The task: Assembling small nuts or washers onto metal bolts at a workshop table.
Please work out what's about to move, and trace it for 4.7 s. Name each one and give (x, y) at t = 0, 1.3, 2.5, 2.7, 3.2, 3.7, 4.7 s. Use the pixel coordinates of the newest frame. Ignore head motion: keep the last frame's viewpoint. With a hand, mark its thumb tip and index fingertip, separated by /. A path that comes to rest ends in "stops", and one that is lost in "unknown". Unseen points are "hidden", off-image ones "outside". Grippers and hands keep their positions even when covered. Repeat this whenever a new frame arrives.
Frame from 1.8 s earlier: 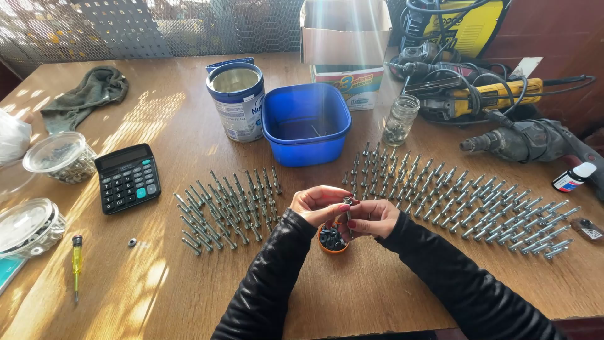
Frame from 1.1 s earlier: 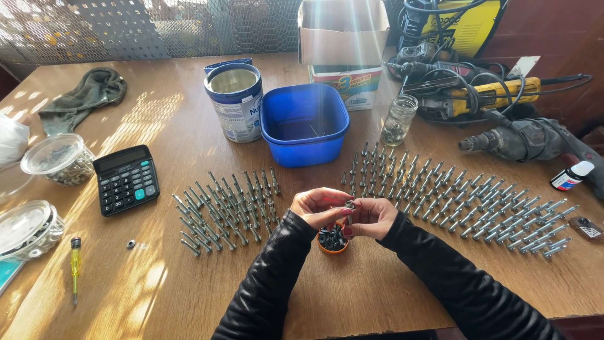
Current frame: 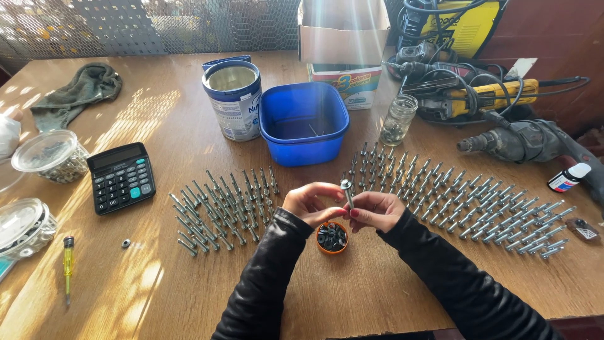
metal bolt with washer: (348, 195) (315, 129) hidden hidden hidden hidden hidden
long silver bolt: (276, 186) (276, 186) (290, 172) (320, 152) (359, 174) (347, 191) (348, 181)
small dark washer: hidden hidden (343, 217) (339, 208) (328, 183) (336, 190) (332, 184)
left hand: (347, 212)/(342, 192) (328, 245)/(331, 234) (350, 223)/(346, 213) (348, 204)/(342, 196) (322, 180)/(320, 183) (333, 185)/(327, 185) (336, 192)/(331, 177)
right hand: (352, 211)/(347, 206) (316, 120)/(313, 118) (287, 181)/(286, 171) (318, 155)/(316, 147) (359, 175)/(359, 172) (349, 190)/(347, 186) (365, 181)/(353, 174)

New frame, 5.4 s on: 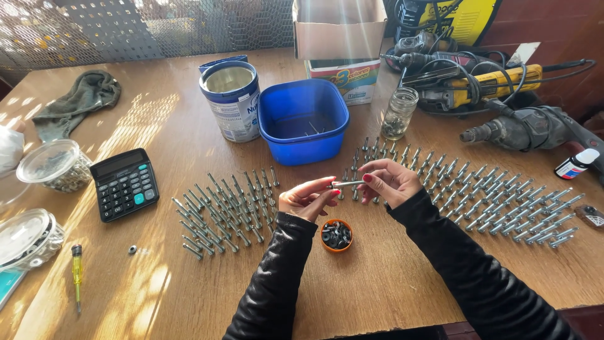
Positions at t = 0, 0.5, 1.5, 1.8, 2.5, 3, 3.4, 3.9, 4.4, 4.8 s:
right hand: (366, 175)/(362, 171) (364, 181)/(360, 183) (365, 178)/(361, 176) (362, 182)/(360, 174) (363, 179)/(361, 183) (363, 179)/(361, 185) (360, 184)/(358, 179) (359, 185)/(358, 177) (359, 187)/(358, 174) (363, 179)/(362, 189)

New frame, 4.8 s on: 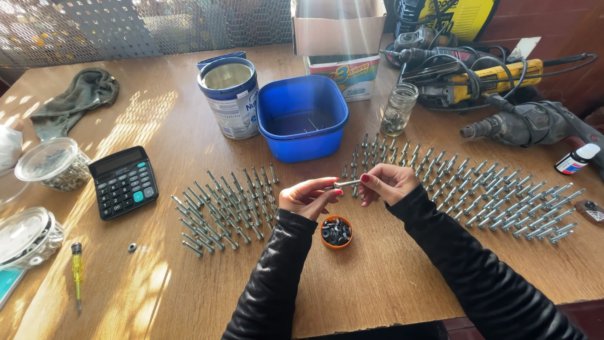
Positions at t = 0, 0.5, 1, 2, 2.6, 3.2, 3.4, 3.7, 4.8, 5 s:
right hand: (361, 175)/(361, 186) (362, 178)/(359, 181) (361, 179)/(358, 181) (357, 185)/(356, 175) (358, 180)/(356, 178) (357, 184)/(355, 178) (358, 180)/(356, 184) (355, 186)/(356, 176) (355, 186)/(353, 179) (358, 182)/(355, 187)

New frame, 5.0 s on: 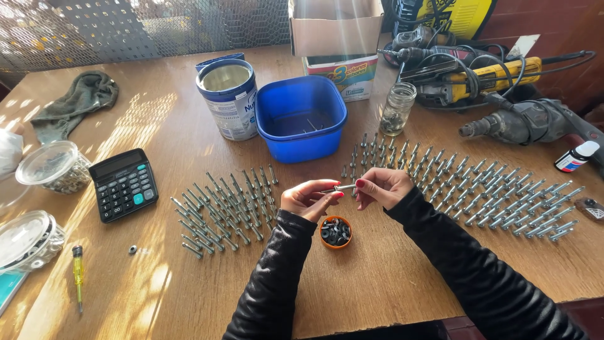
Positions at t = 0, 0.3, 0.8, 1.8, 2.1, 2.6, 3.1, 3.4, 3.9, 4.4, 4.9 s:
right hand: (357, 182)/(355, 187) (354, 187)/(353, 180) (354, 189)/(354, 179) (354, 192)/(353, 179) (356, 185)/(354, 187) (356, 183)/(354, 189) (355, 186)/(354, 191) (352, 193)/(352, 183) (352, 192)/(352, 181) (352, 194)/(350, 181) (354, 187)/(351, 187)

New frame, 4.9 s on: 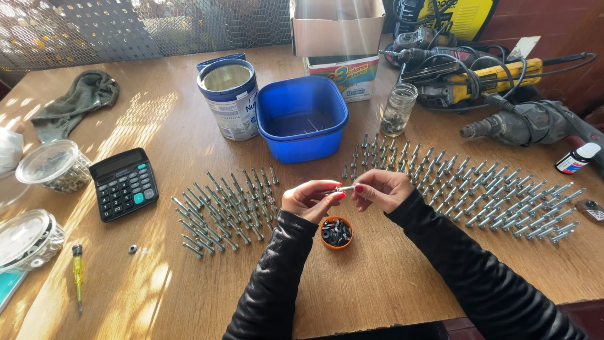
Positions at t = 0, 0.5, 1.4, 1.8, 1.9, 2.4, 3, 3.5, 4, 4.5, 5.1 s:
right hand: (354, 187)/(352, 187) (355, 186)/(353, 194) (351, 193)/(351, 184) (350, 195)/(350, 181) (351, 195)/(351, 183) (351, 193)/(352, 180) (351, 194)/(351, 185) (350, 194)/(351, 186) (351, 194)/(351, 183) (356, 183)/(356, 196) (343, 201)/(334, 197)

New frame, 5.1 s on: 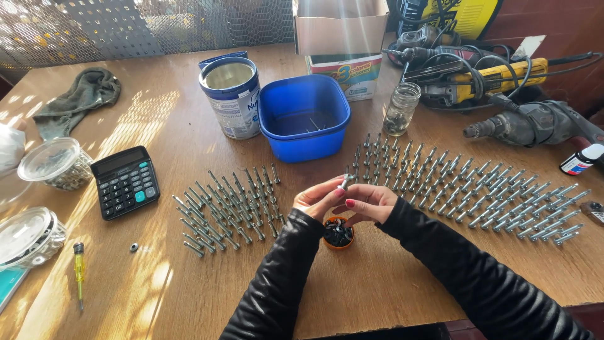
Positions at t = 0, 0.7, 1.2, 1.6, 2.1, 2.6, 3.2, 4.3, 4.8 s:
long silver bolt: (343, 186) (345, 189) (349, 191) (347, 192) (347, 192) (347, 192) (346, 194) stops
left hand: (343, 189)/(340, 179) (350, 190)/(351, 183) (354, 195)/(353, 186) (353, 193)/(354, 185) (350, 193)/(352, 184) (352, 194)/(354, 185) (350, 192)/(355, 185) (351, 194)/(358, 187) (347, 196)/(353, 188)
right hand: (345, 201)/(336, 197) (344, 208)/(343, 203) (345, 210)/(346, 205) (348, 203)/(344, 202) (347, 205)/(341, 203) (344, 209)/(347, 205) (345, 203)/(341, 202) (345, 210)/(341, 209) (347, 213)/(344, 211)

